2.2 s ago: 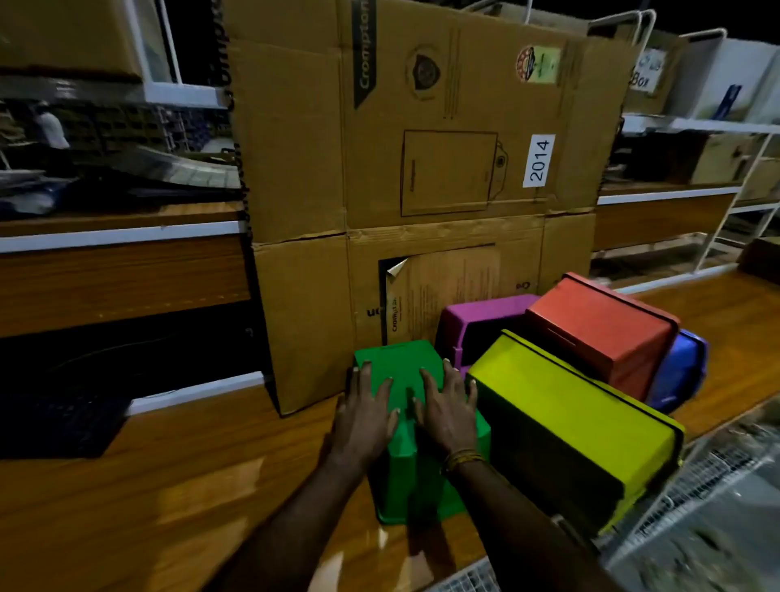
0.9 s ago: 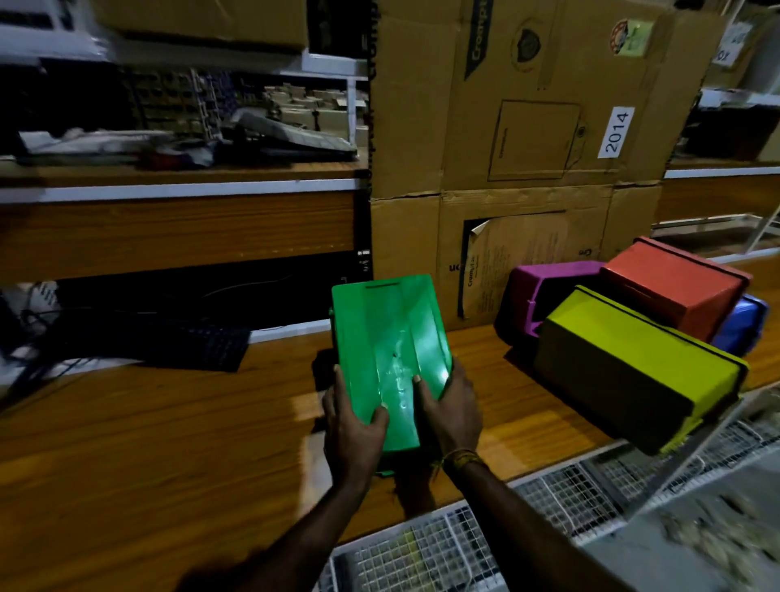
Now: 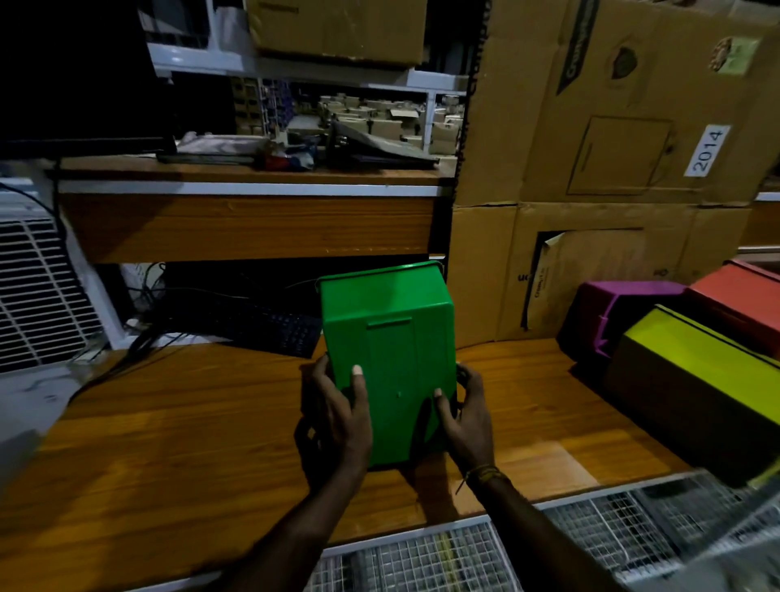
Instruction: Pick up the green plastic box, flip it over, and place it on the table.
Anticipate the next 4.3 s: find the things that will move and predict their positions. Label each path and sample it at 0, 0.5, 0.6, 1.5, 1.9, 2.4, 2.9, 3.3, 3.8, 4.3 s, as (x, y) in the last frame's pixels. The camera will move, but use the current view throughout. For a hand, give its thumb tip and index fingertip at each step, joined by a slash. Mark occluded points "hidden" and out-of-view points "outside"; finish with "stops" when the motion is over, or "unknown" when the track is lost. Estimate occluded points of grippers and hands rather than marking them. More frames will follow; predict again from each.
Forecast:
green plastic box: (390, 364) (400, 363) (401, 366) (393, 407) (379, 412) (351, 400) (343, 402) (359, 400) (350, 407) (347, 419)
left hand: (352, 370)/(326, 355) (345, 309)/(330, 319) (347, 313)/(331, 318) (328, 406)/(324, 407) (330, 428)/(304, 436) (379, 471)/(365, 449) (324, 490)/(328, 470) (335, 479)/(325, 436) (367, 464)/(359, 426) (355, 449)/(333, 446)
right hand: (437, 390)/(454, 360) (464, 305)/(460, 309) (459, 302)/(463, 308) (471, 413)/(476, 383) (446, 441)/(442, 414) (393, 458)/(394, 432) (388, 433)/(381, 415) (380, 422)/(373, 413) (389, 442)/(396, 433) (409, 443)/(410, 438)

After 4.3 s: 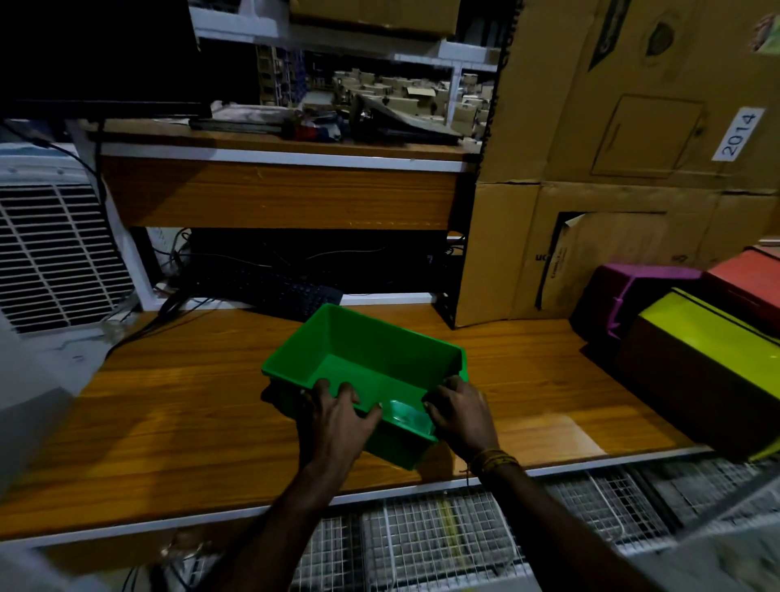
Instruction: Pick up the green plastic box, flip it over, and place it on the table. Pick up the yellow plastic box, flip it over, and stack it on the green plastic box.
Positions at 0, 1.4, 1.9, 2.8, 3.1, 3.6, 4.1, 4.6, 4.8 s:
green plastic box: (372, 378) (297, 391) (254, 385) (204, 376) (218, 370) (250, 364) (230, 365) (204, 364) (204, 364)
left hand: (379, 405)/(357, 402) (338, 401)/(327, 385) (218, 397)/(218, 387) (93, 389)/(98, 377) (114, 380)/(113, 370) (165, 368)/(164, 356) (246, 353)/(247, 331) (407, 362)/(408, 337) (468, 363)/(468, 338)
right hand: (429, 403)/(430, 399) (383, 381)/(381, 369) (278, 391)/(282, 377) (155, 397)/(172, 371) (170, 394)/(188, 368) (217, 377)/(232, 356) (274, 360)/(287, 339) (429, 370)/(438, 350) (495, 367)/(504, 348)

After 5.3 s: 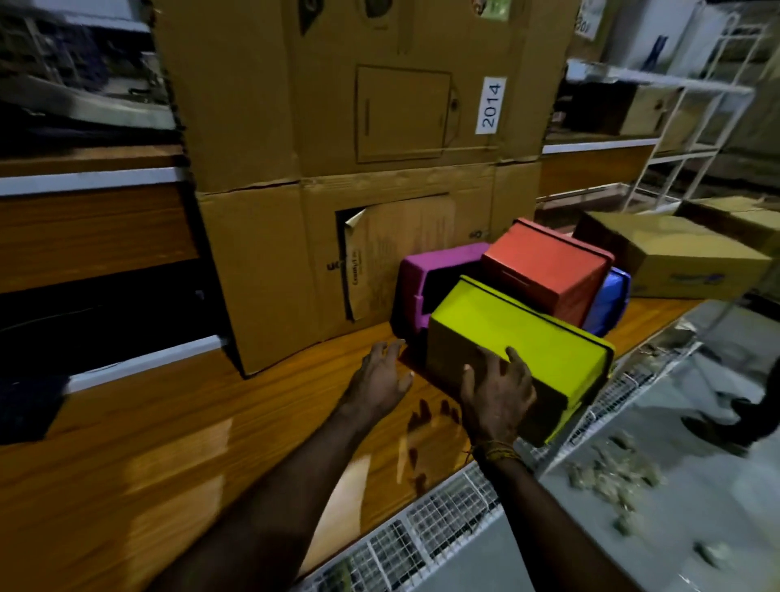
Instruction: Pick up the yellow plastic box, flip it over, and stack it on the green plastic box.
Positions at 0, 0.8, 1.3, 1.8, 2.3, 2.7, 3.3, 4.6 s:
yellow plastic box: (516, 354) (493, 364) (392, 370) (252, 379) (255, 377) (286, 401) (262, 429) (249, 431)
left hand: (412, 372)/(401, 339) (425, 331)/(414, 318) unknown
right hand: (470, 369)/(482, 354) (535, 384)/(553, 382) unknown

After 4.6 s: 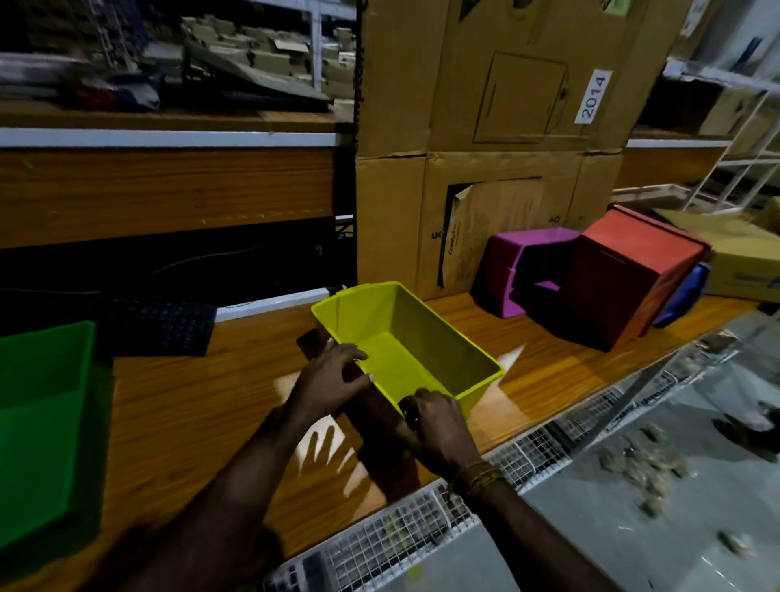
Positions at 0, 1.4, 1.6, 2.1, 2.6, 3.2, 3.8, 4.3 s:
yellow plastic box: (405, 356) (353, 369) (338, 381) (324, 403) (336, 391) (300, 401) (169, 288) (53, 321)
left hand: (372, 378)/(368, 361) (427, 405)/(430, 378) (415, 408)/(407, 384) (373, 424)/(353, 400) (372, 439)/(363, 427) (250, 484)/(251, 487) outside outside
right hand: (400, 425)/(410, 423) (435, 402)/(434, 387) (443, 398)/(432, 381) (441, 398)/(426, 385) (420, 431)/(415, 410) (325, 471)/(325, 449) (29, 430)/(50, 398) outside

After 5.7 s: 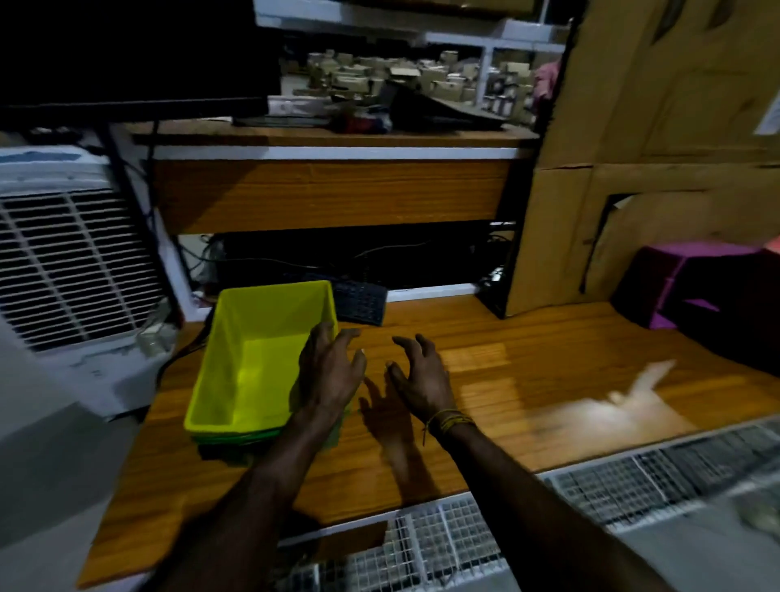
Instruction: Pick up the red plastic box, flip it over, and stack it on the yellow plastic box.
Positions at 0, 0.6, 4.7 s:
red plastic box: (758, 299) (758, 299) (524, 319)
left hand: (365, 350)/(360, 331) (555, 349)/(550, 328) (510, 339)/(518, 318)
right hand: (395, 362)/(403, 337) (580, 353)/(588, 334) (569, 335)/(567, 313)

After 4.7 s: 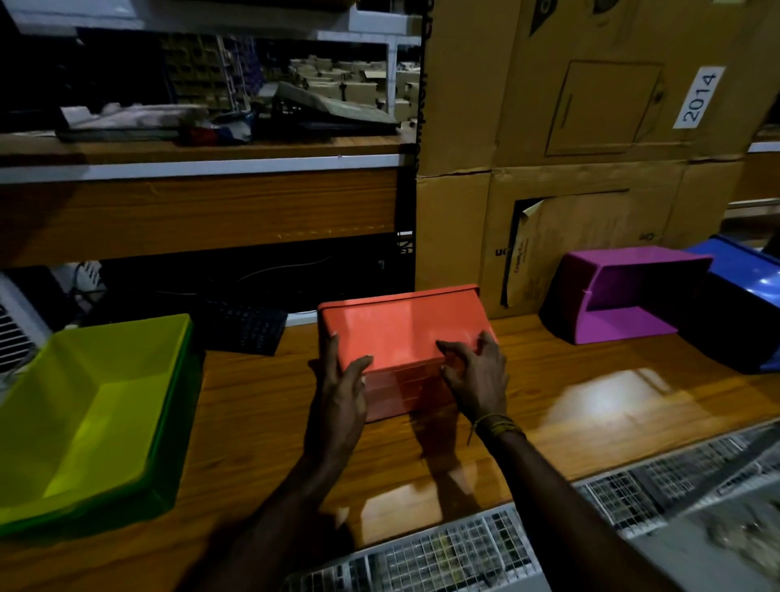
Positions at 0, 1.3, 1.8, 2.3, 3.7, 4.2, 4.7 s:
red plastic box: (406, 348) (367, 315) (363, 309) (362, 305) (346, 348) (337, 384) (345, 382)
left hand: (362, 380)/(371, 356) (396, 348)/(374, 309) (367, 322)/(357, 288) (334, 299)/(320, 273) (308, 361)/(267, 325) (290, 417)/(282, 412) (320, 417)/(318, 400)
right hand: (443, 369)/(442, 342) (431, 319)/(440, 297) (409, 317)/(412, 279) (375, 300)/(377, 278) (412, 332)/(408, 325) (411, 403)/(421, 379) (386, 411)/(393, 384)

